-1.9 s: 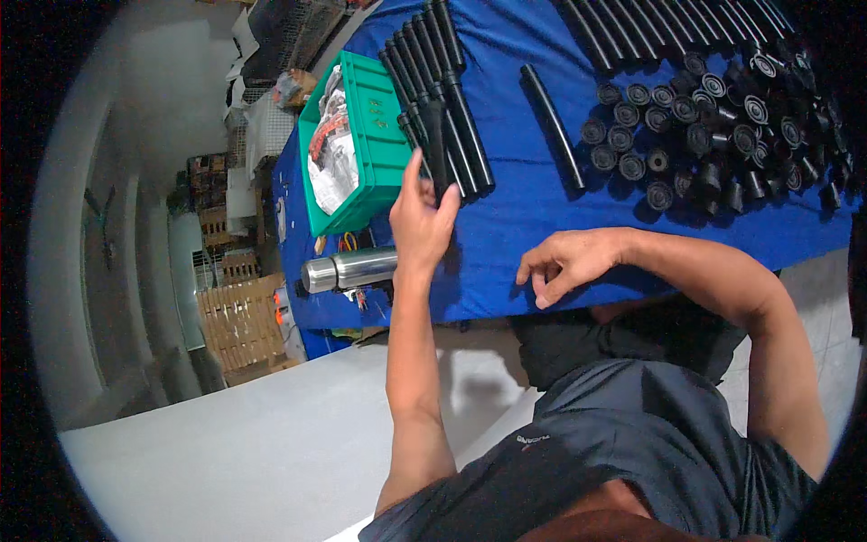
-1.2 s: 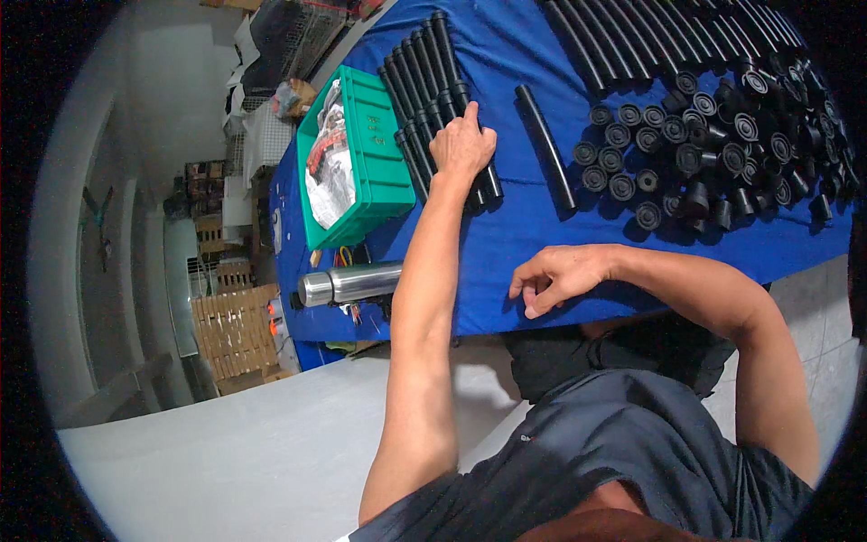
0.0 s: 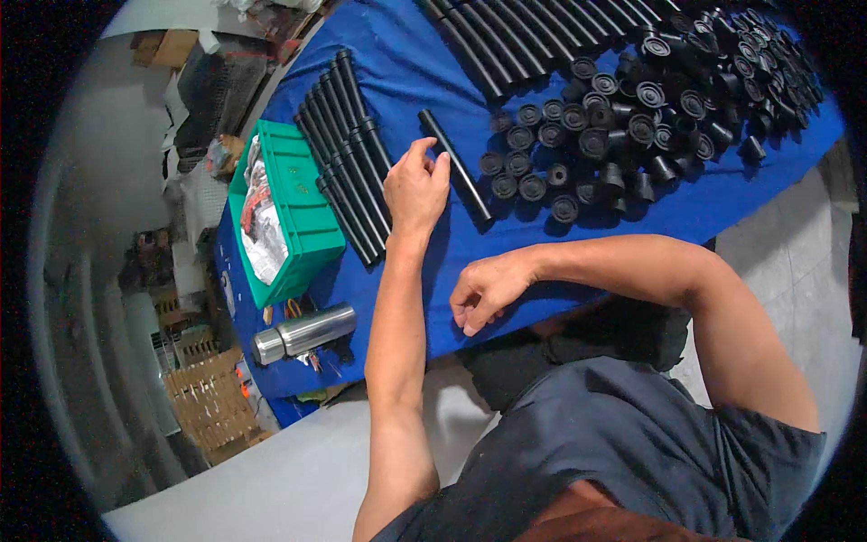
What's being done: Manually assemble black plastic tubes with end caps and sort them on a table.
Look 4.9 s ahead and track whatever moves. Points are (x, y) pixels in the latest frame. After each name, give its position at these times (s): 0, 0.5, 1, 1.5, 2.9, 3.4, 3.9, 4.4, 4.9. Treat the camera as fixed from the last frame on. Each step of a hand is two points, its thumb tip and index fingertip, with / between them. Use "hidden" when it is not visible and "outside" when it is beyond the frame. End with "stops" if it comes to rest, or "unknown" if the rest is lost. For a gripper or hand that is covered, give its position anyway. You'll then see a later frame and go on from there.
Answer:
black plastic tube: (458, 165) (458, 165) (458, 165) (458, 165) (458, 165) (458, 165) (458, 165) (446, 178) (395, 225)
black round end cap: hidden hidden hidden hidden (438, 197) (428, 218) hidden hidden hidden
black round end cap: hidden hidden (525, 127) (429, 192) hidden (433, 189) stops
left hand: (444, 155)/(431, 143) (573, 161)/(595, 115) (529, 146)/(524, 102) (436, 205)/(427, 174) (442, 211)/(432, 189) (441, 221)/(421, 211) (432, 155)/(415, 155) (432, 132)/(402, 110) (371, 166)/(347, 156)
right hand: (469, 336)/(470, 327) (463, 337)/(468, 327) (469, 333)/(471, 326) (464, 333)/(465, 324) (472, 332)/(470, 321) (472, 332)/(471, 320) (472, 334)/(471, 322) (475, 333)/(472, 320) (472, 328)/(458, 309)

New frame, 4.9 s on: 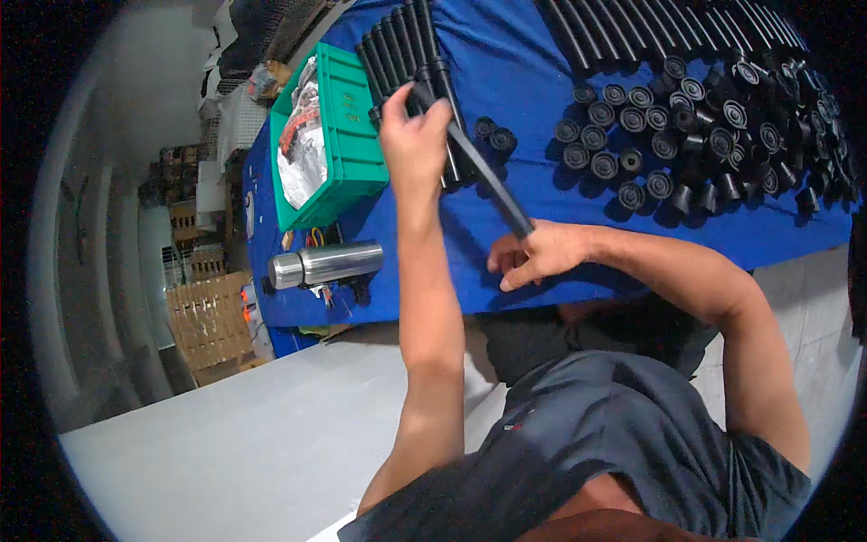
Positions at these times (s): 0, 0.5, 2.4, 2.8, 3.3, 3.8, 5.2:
black plastic tube: (473, 159) (470, 251) (471, 254) (483, 257) (476, 245) (435, 252) (478, 244)
left hand: (441, 101)/(415, 87) (416, 256)/(423, 261) (468, 277)/(456, 257) (467, 276)/(468, 254) (469, 272)/(464, 246) (430, 258)/(431, 235) (473, 247)/(464, 215)
right hand: (508, 291)/(495, 269) (489, 267)/(469, 232) (495, 261)/(469, 239) (497, 273)/(479, 253) (493, 253)/(474, 233) (497, 279)/(471, 227) (501, 247)/(495, 227)

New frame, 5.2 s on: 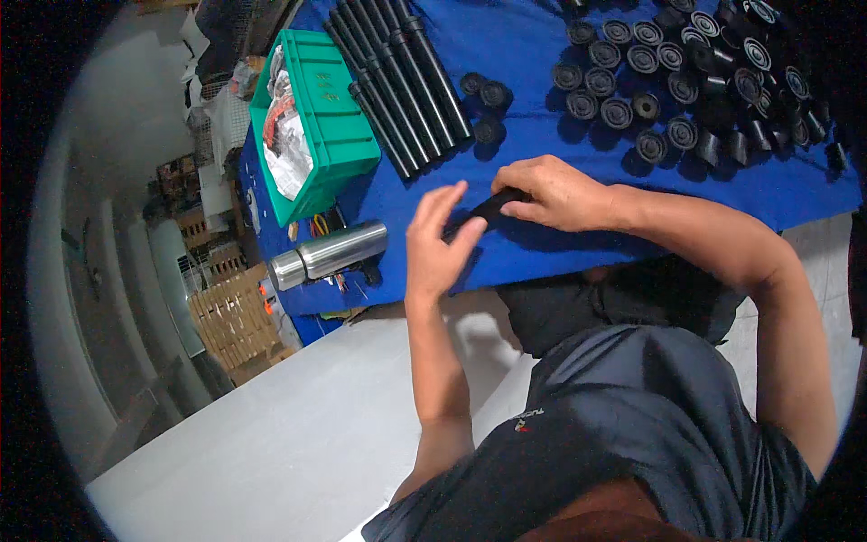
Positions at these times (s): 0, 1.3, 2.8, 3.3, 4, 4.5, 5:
black plastic tube: (485, 214) (460, 220) (446, 216) (449, 210) (458, 210) stops
black round end cap: (489, 131) (490, 185) (505, 183) (511, 181) (518, 175) (523, 177) (517, 182)
left hand: (479, 217)/(465, 183) (477, 190)/(471, 173) (460, 207)/(452, 192) (463, 203)/(458, 188) (456, 218)/(447, 198) stops
right hand: (510, 215)/(501, 193) (500, 198)/(493, 170) (516, 195)/(502, 165) (514, 197)/(501, 168) (512, 194)/(512, 175) (518, 199)/(509, 172) (510, 203)/(509, 183)

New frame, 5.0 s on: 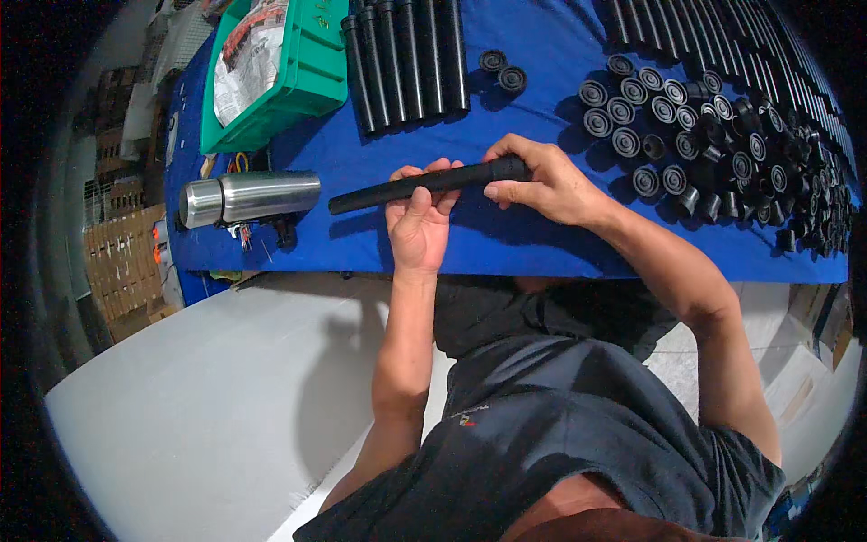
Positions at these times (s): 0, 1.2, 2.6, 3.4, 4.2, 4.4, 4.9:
black round end cap: (512, 169) (494, 175) (492, 171) (489, 186) (488, 178) (488, 180) (488, 187)
left hand: (420, 192)/(416, 168) (400, 193)/(403, 172) (405, 191)/(407, 168) (399, 193)/(405, 169) (403, 189)/(404, 168) stops
right hand: (488, 190)/(489, 170) (473, 190)/(479, 158) (471, 193)/(478, 162) (474, 203)/(474, 172) (474, 198)/(478, 176) (475, 206)/(475, 184) (477, 204)/(482, 181)

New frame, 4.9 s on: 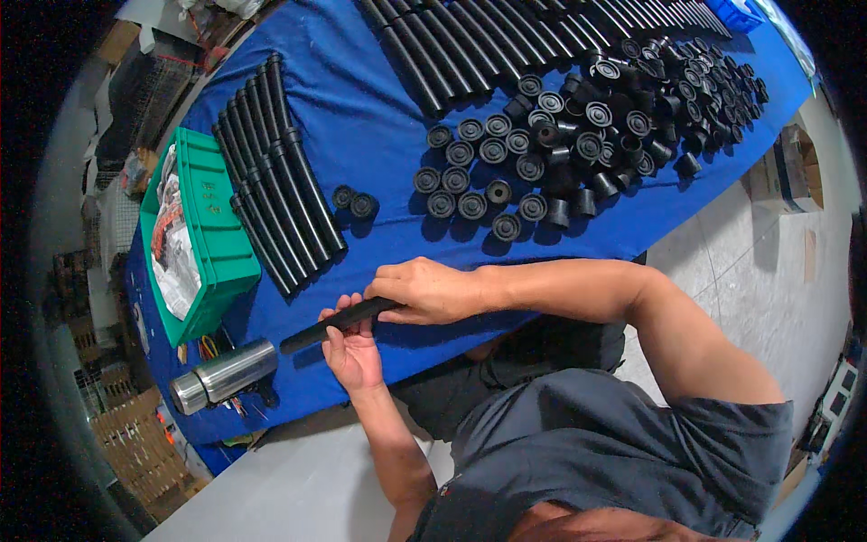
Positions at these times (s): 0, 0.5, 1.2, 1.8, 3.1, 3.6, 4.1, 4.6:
black plastic tube: (339, 321) (336, 323) (340, 320) (341, 319) (339, 318) (344, 323) (371, 333) (337, 316)
black round end cap: (389, 301) (385, 299) (387, 295) (389, 296) (391, 289) (392, 283) (395, 299) (350, 273)
left hand: (327, 328)/(328, 309) (330, 330)/(330, 309) (332, 326)/(333, 306) (330, 327)/(332, 307) (334, 322)/(330, 306) (284, 368)/(282, 352) (368, 362)/(351, 340) (343, 354)/(323, 332)
right hand: (386, 319)/(383, 298) (388, 317)/(377, 295) (387, 310)/(378, 287) (390, 312)/(376, 287) (391, 307)/(385, 290) (387, 301)/(376, 285) (396, 324)/(382, 306) (390, 322)/(374, 300)

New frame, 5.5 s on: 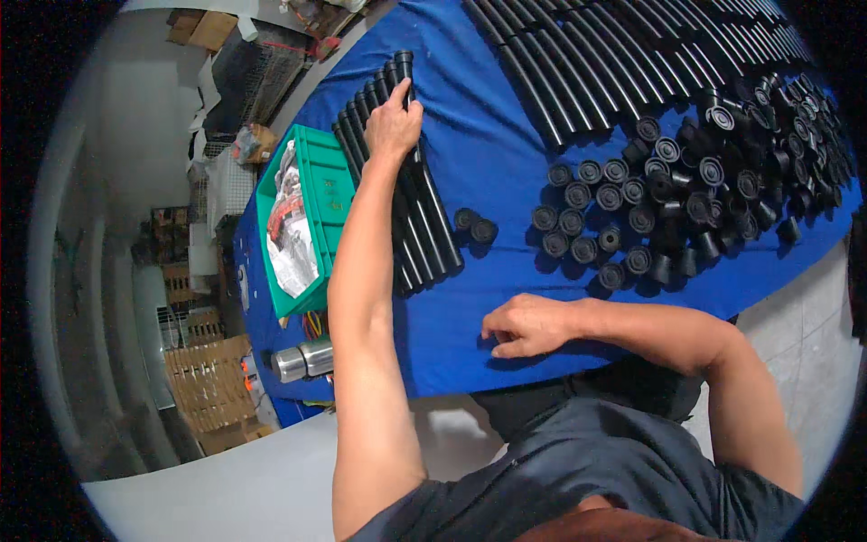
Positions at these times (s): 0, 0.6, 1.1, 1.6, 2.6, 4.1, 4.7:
left hand: (415, 100)/(405, 79) (416, 87)/(407, 70) (418, 92)/(406, 72) (423, 93)/(406, 76) (456, 231)/(461, 193) (484, 230)/(504, 255) (509, 230)/(517, 249)

